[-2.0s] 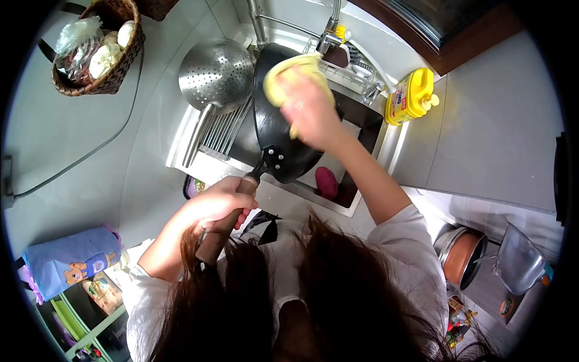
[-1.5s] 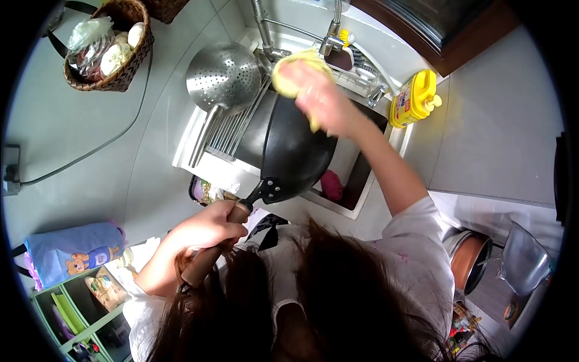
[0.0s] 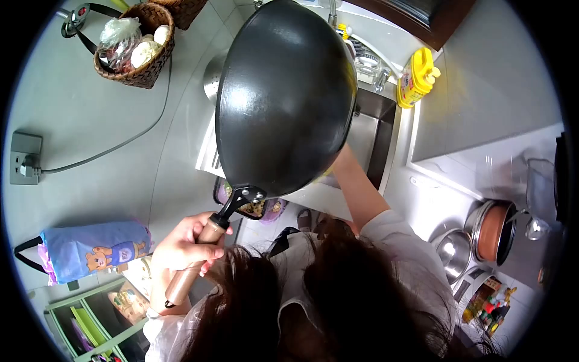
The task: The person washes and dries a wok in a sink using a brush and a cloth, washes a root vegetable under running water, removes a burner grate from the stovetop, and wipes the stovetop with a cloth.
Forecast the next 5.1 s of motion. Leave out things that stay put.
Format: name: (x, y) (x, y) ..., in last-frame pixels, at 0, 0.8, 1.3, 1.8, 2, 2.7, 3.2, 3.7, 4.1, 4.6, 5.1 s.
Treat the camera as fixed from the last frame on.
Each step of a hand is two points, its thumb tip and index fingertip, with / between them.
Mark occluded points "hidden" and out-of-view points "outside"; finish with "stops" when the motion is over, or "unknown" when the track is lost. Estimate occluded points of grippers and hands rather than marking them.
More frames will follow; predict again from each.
black wok with wooden handle: (284, 101) (265, 157) (276, 161) (298, 179) (300, 167) (315, 144) (317, 126) (307, 165) (293, 162) (286, 152) (284, 165)
yellow cloth: (332, 82) (329, 151) (318, 149) (355, 164) (360, 169) (387, 120) (338, 167) (321, 83) (328, 113) (341, 173) (370, 130)
left hand: (222, 254)/(228, 232) (241, 261)/(254, 245) (252, 272)/(266, 256) (260, 284)/(276, 267) (272, 273)/(286, 255) (226, 286)/(250, 264) (258, 275)/(278, 251) (269, 290)/(284, 267) (274, 298)/(287, 274) (285, 303)/(294, 278) (266, 316)/(280, 289)
right hand: (329, 101)/(314, 101) (304, 165)/(301, 129) (278, 170)/(264, 137) (353, 126)/(332, 131) (352, 171)/(360, 148) (413, 124)/(400, 113) (288, 223)/(260, 206) (321, 77)/(306, 70) (345, 121)/(329, 127) (336, 204)/(314, 189) (371, 88)/(363, 88)

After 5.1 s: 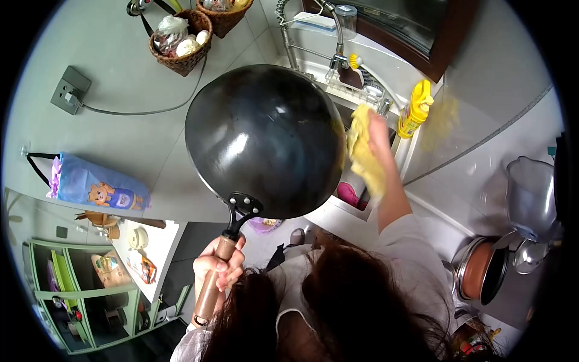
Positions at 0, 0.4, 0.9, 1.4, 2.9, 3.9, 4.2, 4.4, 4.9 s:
black wok with wooden handle: (265, 142) (257, 129) (184, 213) (136, 289) (93, 305) (84, 289) (83, 285) (83, 288) (89, 289)
yellow cloth: (363, 149) (265, 145) (347, 116) (325, 214) (139, 301) (119, 308) (116, 312) (117, 312) (121, 313)
left hand: (219, 267)/(239, 248) (235, 254)/(255, 238) (245, 289)/(258, 269) (208, 330)/(215, 316) (143, 300)/(148, 300) (135, 284)/(137, 285) (132, 274)/(124, 274) (131, 269)/(123, 269) (133, 277)/(131, 275)
right hand: (368, 111)/(361, 111) (274, 189)/(247, 169) (324, 108)/(316, 110) (305, 219)/(301, 219) (131, 296)/(134, 296) (111, 304)/(115, 297) (107, 310)/(112, 301) (109, 308)/(112, 299) (115, 311)/(118, 304)

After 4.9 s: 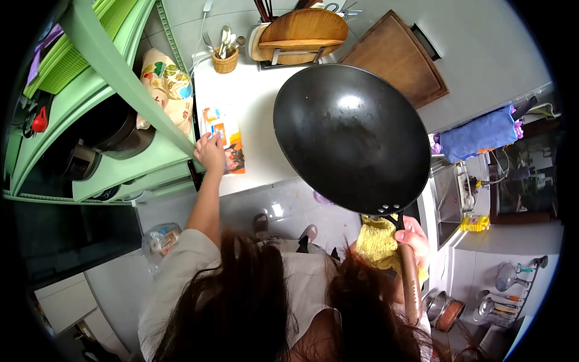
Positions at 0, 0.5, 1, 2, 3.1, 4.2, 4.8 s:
black wok with wooden handle: (352, 138) (346, 165) (323, 148) (284, 109) (409, 239) hidden hidden
yellow cloth: (378, 242) (370, 258) (336, 233) (289, 181) (404, 279) outside outside
small cream ceramic lidded jar: (296, 111) (298, 108) (310, 78) (310, 78) (310, 78) hidden hidden
left hand: (221, 141)/(216, 137) (295, 117)/(285, 97) (285, 102)/(280, 93) (233, 134)/(230, 129) (408, 269)/(409, 278) (404, 361)/(399, 361) outside
right hand: (399, 237)/(384, 223) (381, 259)/(381, 255) (341, 227)/(335, 225) (286, 176)/(282, 174) (398, 287)/(407, 283) outside outside

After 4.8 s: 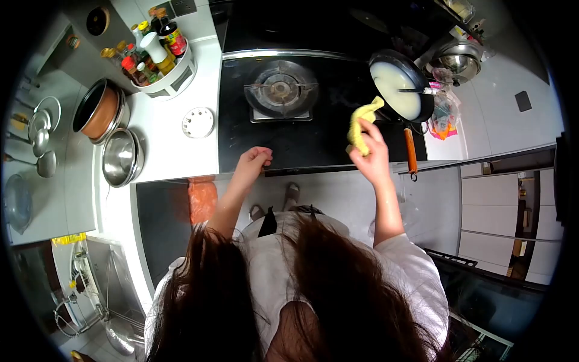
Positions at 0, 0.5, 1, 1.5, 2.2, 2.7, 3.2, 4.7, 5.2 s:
yellow cloth: (362, 127) (347, 136) (338, 124) (347, 123) (339, 105) (332, 84) (317, 66) (332, 78) (321, 67)
left hand: (267, 152)/(271, 152) (211, 137)/(215, 142) (189, 130)/(198, 128) (182, 126)/(190, 127) (228, 120)/(226, 112) stops
right hand: (353, 148)/(354, 138) (342, 130)/(358, 121) (335, 126)/(340, 110) (345, 122)/(357, 110) (334, 104)/(338, 89) (329, 77)/(338, 66) (320, 63)/(326, 55) (329, 75)/(338, 63) (317, 64)/(318, 54)

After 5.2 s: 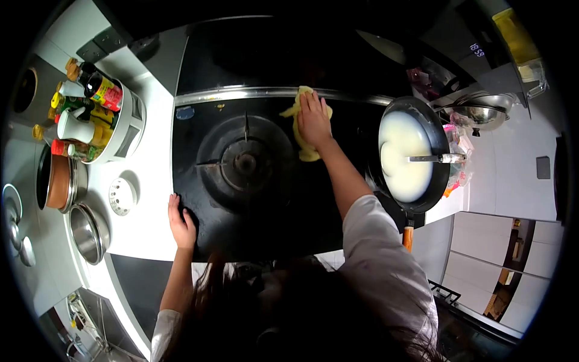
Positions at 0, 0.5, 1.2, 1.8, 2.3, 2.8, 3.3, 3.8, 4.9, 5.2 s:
yellow cloth: (306, 125) (308, 181) (307, 215) (306, 228) (304, 235) (304, 235) (304, 235) (304, 235) (298, 227) (284, 234)
round black burner grate: (245, 163) (245, 163) (245, 163) (245, 163) (245, 163) (233, 165) (167, 247) (146, 237) (131, 224) (131, 224)
left hand: (183, 211)/(178, 197) (183, 211)/(178, 197) (182, 209)/(177, 197) (217, 194)/(216, 194) (217, 193)/(213, 191) (201, 197)/(197, 196) (159, 280)/(161, 281) (146, 272)/(147, 277) (151, 264)/(159, 264) (178, 246)/(175, 234)
right hand: (301, 113)/(303, 96) (302, 169)/(301, 147) (306, 205)/(307, 185) (301, 226)/(302, 207) (288, 183)/(292, 179) (281, 180)/(285, 174) (204, 249)/(212, 246) (173, 233)/(179, 227) (302, 208)/(309, 191) (283, 224)/(294, 207)

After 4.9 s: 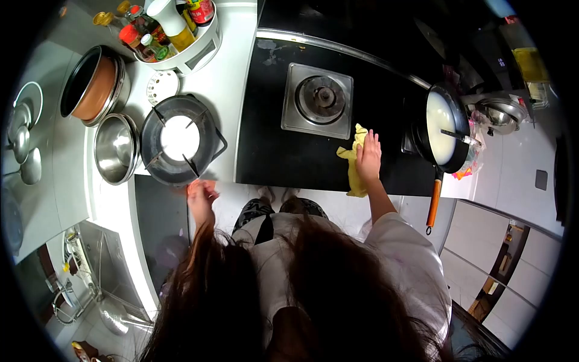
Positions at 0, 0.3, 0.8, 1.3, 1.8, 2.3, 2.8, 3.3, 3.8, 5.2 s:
yellow cloth: (356, 160) (346, 163) (302, 155) (276, 147) (303, 159) (256, 207) (213, 97) (201, 114) (201, 114) hidden
left hand: (198, 181)/(206, 183) (243, 158)/(245, 145) (241, 154)/(243, 139) (240, 156)/(240, 139) (235, 167)/(229, 151) (232, 189)/(251, 179) (192, 233)/(195, 223) (147, 289)/(151, 289) (133, 302)/(131, 296) (98, 289)/(98, 284)
right hand: (360, 146)/(368, 133) (344, 156)/(357, 142) (296, 160)/(300, 140) (265, 160)/(268, 139) (295, 162)/(293, 147) (255, 206)/(245, 194) (210, 98)/(213, 79) (132, 167)/(143, 163) (95, 244)/(95, 240) (72, 265)/(67, 264)

